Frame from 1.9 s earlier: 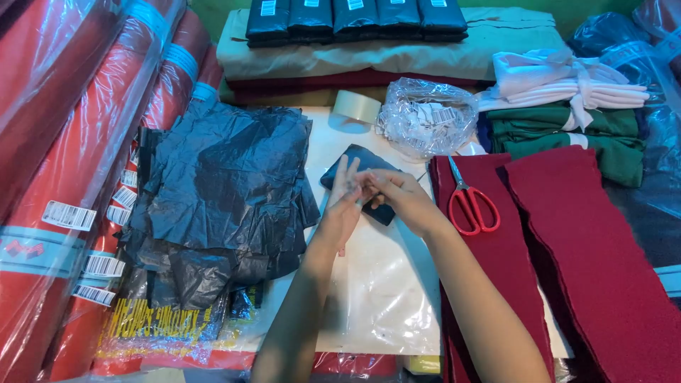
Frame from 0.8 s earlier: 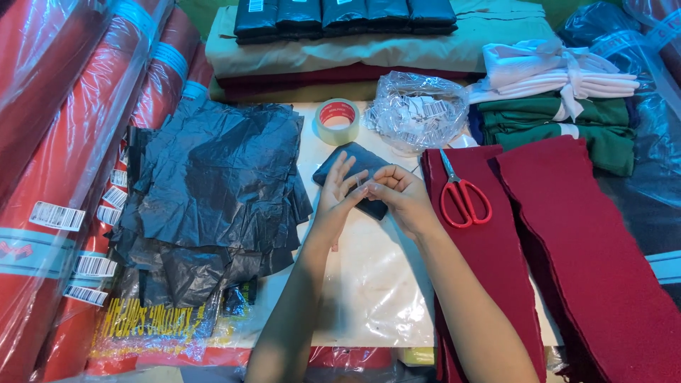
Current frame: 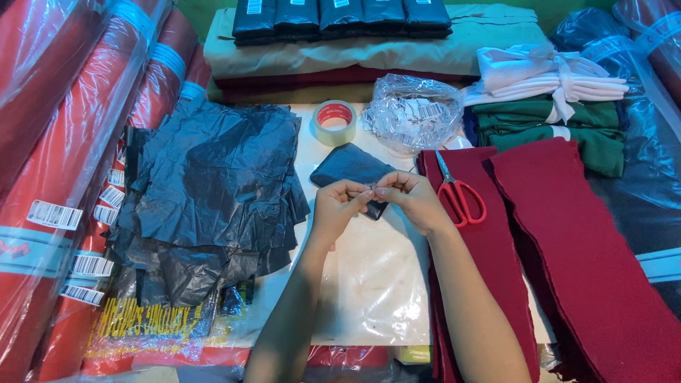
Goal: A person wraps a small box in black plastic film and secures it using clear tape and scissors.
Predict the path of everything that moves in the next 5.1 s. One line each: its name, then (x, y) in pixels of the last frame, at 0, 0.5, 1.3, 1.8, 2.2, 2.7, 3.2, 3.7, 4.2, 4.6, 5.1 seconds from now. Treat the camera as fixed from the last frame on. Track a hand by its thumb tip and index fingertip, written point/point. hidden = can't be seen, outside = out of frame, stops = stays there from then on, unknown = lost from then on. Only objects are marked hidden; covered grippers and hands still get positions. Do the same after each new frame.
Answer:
small box wrapped in black plastic: (354, 174) (354, 174) (356, 177) (358, 176) (359, 156) (366, 194) (360, 197) (370, 206) (365, 203) stops
strip of clear tape: (372, 190) (398, 178) (408, 177) (410, 176) (414, 169) (410, 172) (378, 190) (407, 174) hidden hidden hidden
left hand: (371, 192)/(369, 190) (347, 177)/(346, 176) (393, 208)/(386, 191) (388, 189)/(385, 191) (334, 151)/(339, 144) (332, 165)/(338, 162) (350, 170)/(349, 145) (340, 179)/(342, 152) (328, 182)/(316, 170) (336, 178)/(336, 189) (341, 176)/(341, 183)
right hand: (376, 191)/(375, 184) (403, 170)/(407, 164) (413, 162)/(416, 161) (417, 161)/(419, 160) (439, 152)/(440, 153) (420, 158)/(422, 160) (386, 187)/(386, 189) (416, 161)/(413, 162) (399, 162)/(394, 172) (405, 157)/(392, 165) (401, 157)/(392, 170)

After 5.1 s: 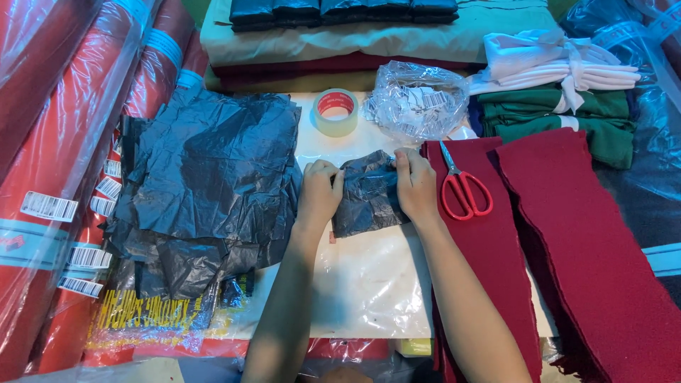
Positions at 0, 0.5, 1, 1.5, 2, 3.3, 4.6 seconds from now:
small box wrapped in black plastic: (368, 195) (372, 194) (371, 191) (372, 183) (364, 179) (367, 191) (370, 185)
left hand: (341, 169)/(341, 175) (376, 222)/(373, 174) (376, 216)/(373, 173) (373, 209)/(369, 168) (369, 201)/(381, 194) (331, 164)/(334, 162) (328, 158)/(338, 155)

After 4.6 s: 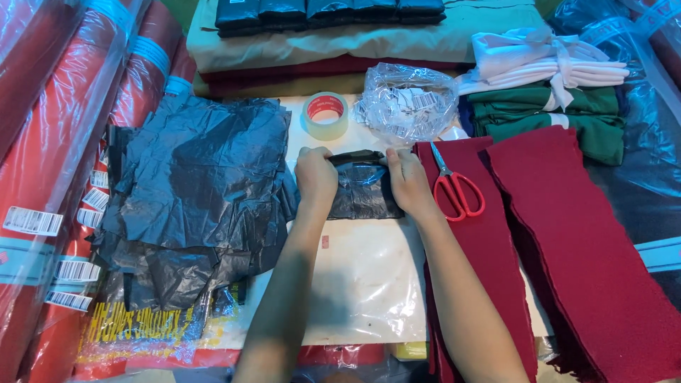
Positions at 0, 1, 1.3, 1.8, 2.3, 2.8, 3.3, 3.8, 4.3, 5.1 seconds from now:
small box wrapped in black plastic: (362, 187) (362, 191) (362, 191) (357, 191) (355, 193) (355, 194) (349, 193) (349, 194) (348, 193) (355, 195)
left hand: (319, 161)/(329, 157) (327, 168)/(336, 173) (347, 168)/(336, 174) (340, 164)/(332, 178) (331, 166)/(328, 181) (334, 168)/(329, 181) (332, 168)/(329, 180) (332, 168)/(329, 180) (341, 169)/(330, 177) (340, 171)/(332, 174)
right hand: (390, 145)/(383, 170) (398, 145)/(390, 156) (395, 149)/(391, 160) (367, 150)/(365, 159) (364, 155)/(371, 162) (366, 160)/(367, 160) (361, 172)/(360, 172) (356, 183)/(356, 187) (357, 192)/(352, 190) (367, 172)/(371, 165)

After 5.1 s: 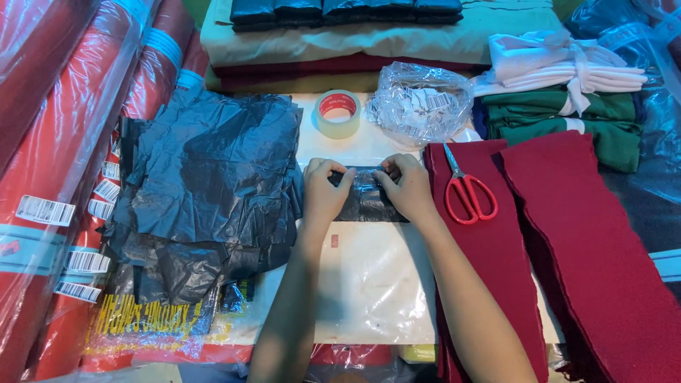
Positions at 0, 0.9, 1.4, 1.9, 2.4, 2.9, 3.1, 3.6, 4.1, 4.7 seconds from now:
small box wrapped in black plastic: (366, 195) (362, 196) (375, 198) (372, 222) (369, 179) (374, 164) (362, 177) (365, 184) (368, 181) (373, 183)
left hand: (352, 170)/(344, 173) (362, 187)/(350, 174) (357, 179)/(356, 174) (353, 204)/(351, 186) (362, 182)/(360, 179) (320, 152)/(330, 143) (332, 155)/(337, 163) (336, 158)/(336, 177) (328, 164)/(340, 169) (349, 170)/(356, 160)
right hand: (379, 172)/(383, 165) (371, 168)/(382, 167) (425, 146)/(422, 150) (432, 146)/(427, 147) (435, 139)/(426, 139) (395, 161)/(395, 150) (384, 158)/(381, 161) (387, 156)/(385, 163) (397, 157)/(393, 161) (406, 161)/(398, 152)

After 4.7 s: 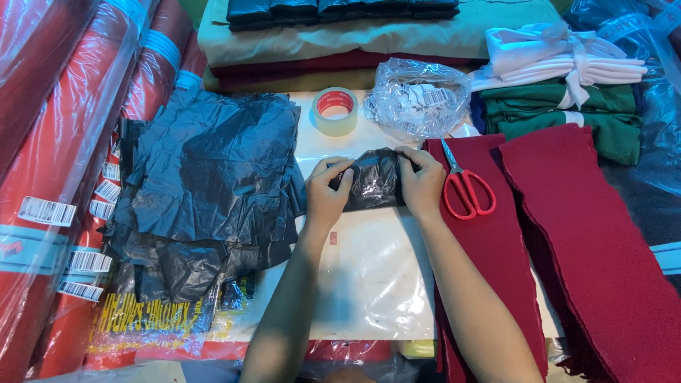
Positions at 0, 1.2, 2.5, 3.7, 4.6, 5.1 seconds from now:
small box wrapped in black plastic: (370, 180) (365, 194) (360, 184) (366, 171) (347, 156) (383, 173)
left hand: (346, 167)/(353, 157) (339, 174)/(345, 171) (321, 161)/(319, 181) (328, 161)/(329, 145) (330, 164)/(337, 168) (361, 173)/(363, 156)
right hand: (403, 157)/(395, 148) (395, 169)/(390, 160) (398, 150)/(390, 148) (396, 152)/(392, 144) (326, 195)/(324, 194) (412, 143)/(396, 158)

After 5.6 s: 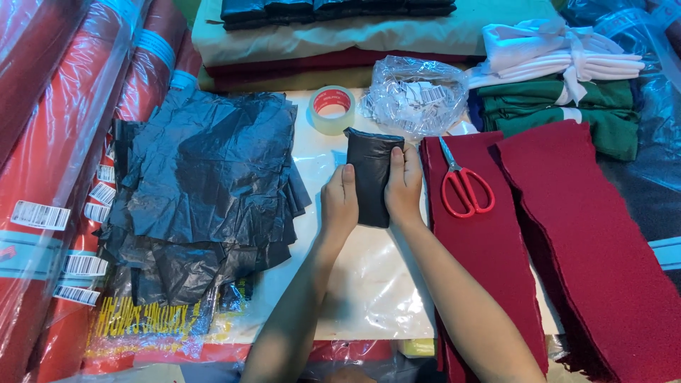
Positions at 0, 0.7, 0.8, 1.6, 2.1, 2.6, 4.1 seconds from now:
small box wrapped in black plastic: (372, 177) (343, 163) (344, 160) (353, 162) (352, 141) (350, 144) (377, 179)
left hand: (345, 164)/(355, 186) (372, 185)/(372, 178) (377, 180)/(371, 175) (352, 180)/(346, 154) (355, 161)/(290, 130) (339, 167)/(335, 157) (289, 155)/(345, 153)
right hand: (399, 147)/(385, 152) (406, 146)/(404, 141) (403, 150)/(402, 144) (394, 171)/(395, 157) (394, 147)/(392, 138) (391, 150)/(384, 167) (389, 150)/(384, 152)

